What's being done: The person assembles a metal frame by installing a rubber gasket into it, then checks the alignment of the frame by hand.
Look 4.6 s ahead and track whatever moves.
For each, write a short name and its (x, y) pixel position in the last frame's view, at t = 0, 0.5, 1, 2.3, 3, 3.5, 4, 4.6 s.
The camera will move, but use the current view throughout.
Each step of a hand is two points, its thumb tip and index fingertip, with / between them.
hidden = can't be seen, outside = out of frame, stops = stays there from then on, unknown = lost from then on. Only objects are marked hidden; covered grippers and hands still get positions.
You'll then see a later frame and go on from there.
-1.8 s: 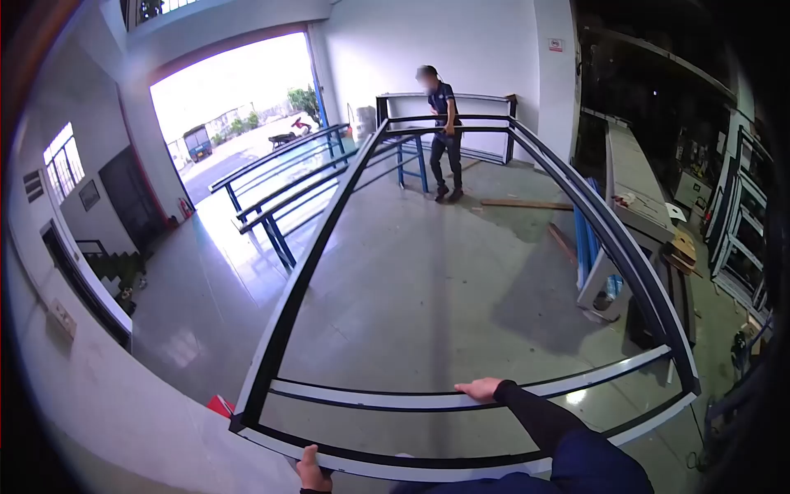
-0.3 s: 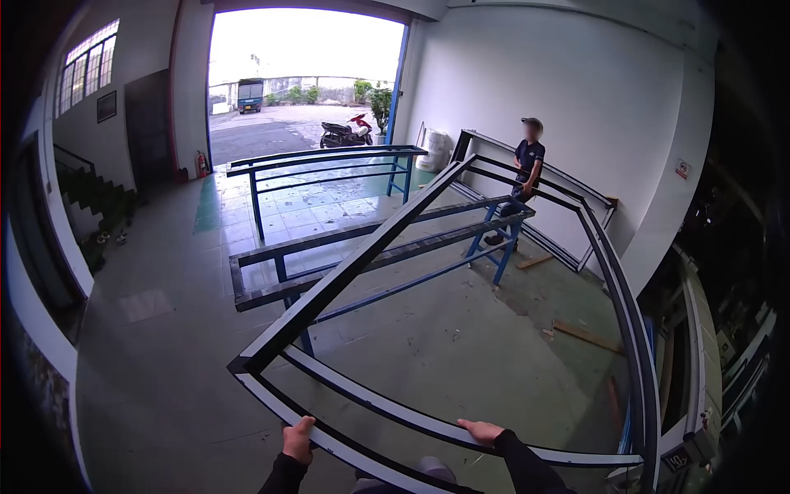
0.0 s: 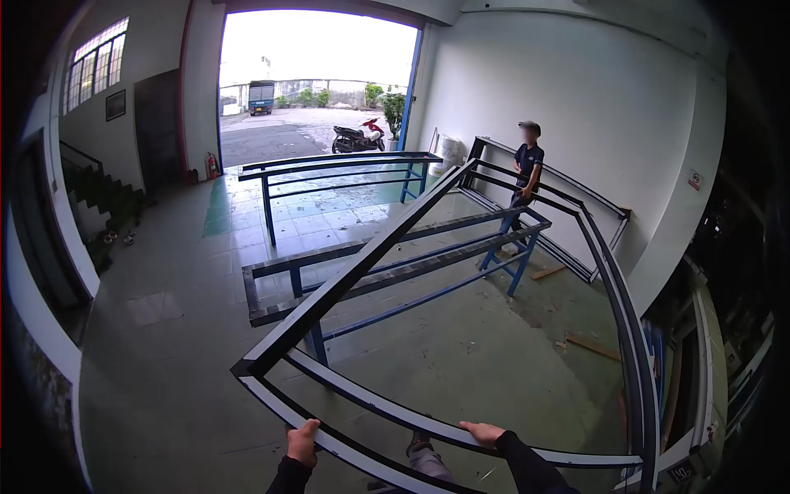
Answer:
long black and silver metal frame: (488, 306) (468, 278) (463, 265) (422, 245) (415, 246) hidden hidden (429, 247)
shorter black and silver metal frame: (491, 287) (470, 264) (464, 253) (421, 232) (413, 233) hidden hidden (426, 227)
left hand: (316, 420)/(317, 425) (314, 404)/(314, 407) (315, 391)/(319, 395) (283, 345)/(286, 352) (298, 367)/(299, 371) unknown
right hand: (462, 421)/(464, 434) (452, 395)/(456, 406) (446, 375)/(452, 387) (393, 333)/(401, 349) (390, 344)/(400, 357) unknown

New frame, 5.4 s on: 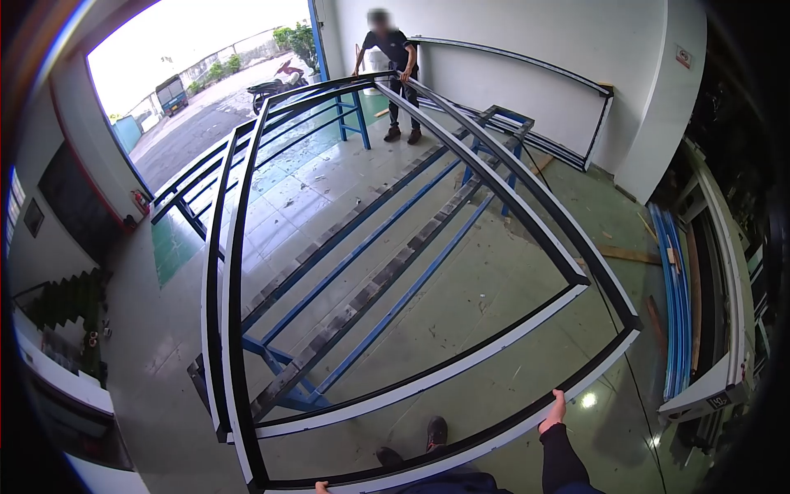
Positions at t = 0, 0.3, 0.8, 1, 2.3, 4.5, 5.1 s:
long black and silver metal frame: (389, 247) (389, 247) (391, 242) (390, 242) (388, 233) hidden (495, 254)
left hand: (323, 479)/(332, 478) (318, 479)/(325, 478) (319, 476)/(329, 474) (320, 475)/(329, 473) (281, 474)/(285, 473) unknown
right hand: (556, 390)/(549, 392) (554, 392)/(548, 393) (552, 392)/(545, 393) (550, 392)/(544, 393) (581, 358)/(579, 362) unknown

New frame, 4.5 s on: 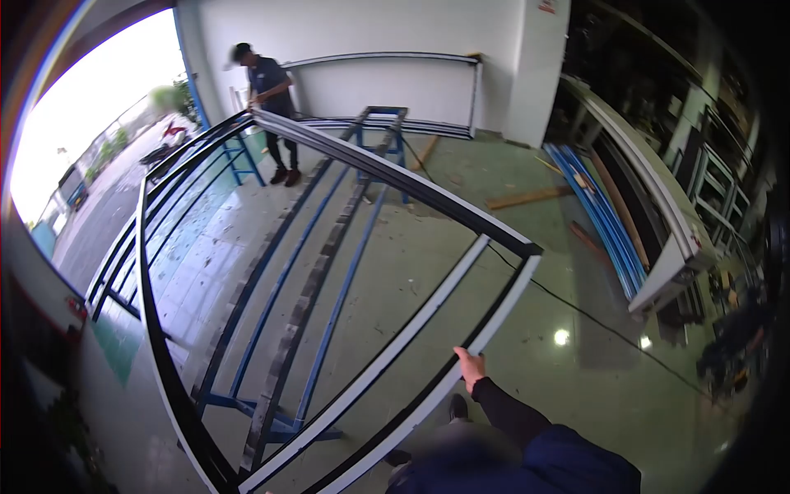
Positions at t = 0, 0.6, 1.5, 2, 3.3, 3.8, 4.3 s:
long black and silver metal frame: hidden (390, 225) hidden hidden (234, 215) stops

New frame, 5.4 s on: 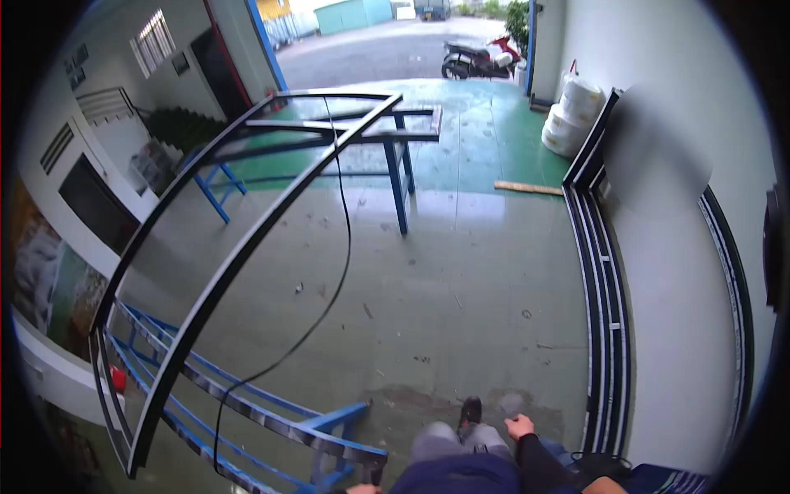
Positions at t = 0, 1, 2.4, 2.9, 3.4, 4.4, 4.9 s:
long black and silver metal frame: (204, 222) (269, 131) (247, 146) (269, 189) stops
long black rubber gasket: (296, 346) (296, 346) (296, 346) (296, 346) (369, 108) (380, 95) (377, 93)

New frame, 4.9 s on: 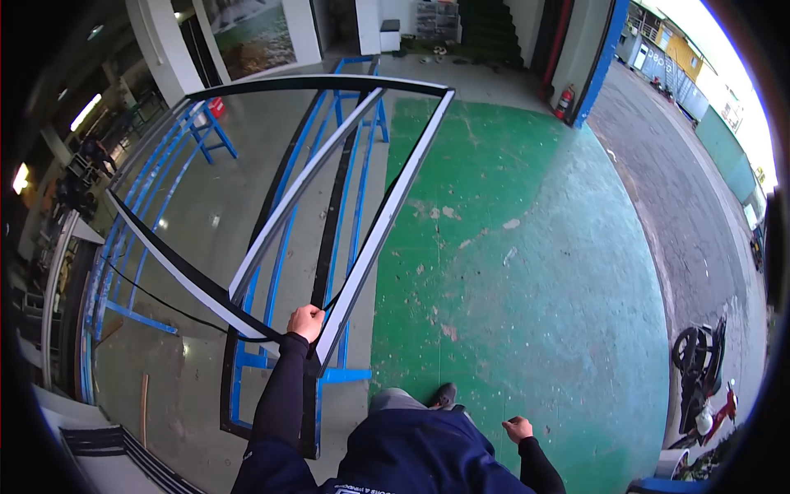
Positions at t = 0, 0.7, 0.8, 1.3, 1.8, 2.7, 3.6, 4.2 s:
long black rubber gasket: (265, 340) (300, 333) (301, 338) (336, 349) (307, 330) (322, 317) (338, 302) (336, 299)
left hand: (322, 313)/(319, 315) (351, 257)/(348, 261) (352, 260)/(348, 264) (355, 262)/(349, 270) (365, 243)/(363, 248) (372, 227)/(370, 235) (392, 188)/(389, 201) (396, 178)/(391, 188)
right hand: (502, 424)/(508, 425) (405, 239)/(407, 236) (386, 223)/(385, 218) (368, 232)/(367, 233) (372, 231)/(375, 229) (379, 200)/(387, 198) (394, 147)/(408, 151) (394, 145)/(407, 150)

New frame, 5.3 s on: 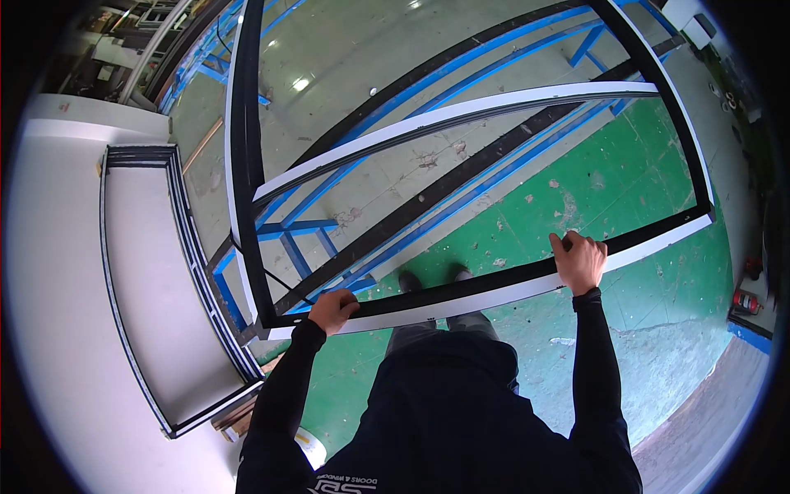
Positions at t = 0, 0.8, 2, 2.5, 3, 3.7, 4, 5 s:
long black rubber gasket: (302, 296) (322, 300) (236, 270) (240, 270) (240, 270) (220, 263) (220, 264) (195, 241)
left hand: (357, 307)/(351, 305) (445, 288)/(436, 286) (284, 369)/(284, 366) (285, 363)/(289, 365) (267, 351)/(271, 353) (257, 317)/(264, 315) (256, 314)/(261, 314) (263, 311)/(268, 309)
right hand: (557, 237)/(568, 252) (554, 238)/(567, 250) (263, 319)/(266, 315) (265, 322)/(269, 319) (264, 322)/(270, 317) (255, 315)/(257, 310) (253, 316)/(253, 311) (198, 345)/(205, 351)

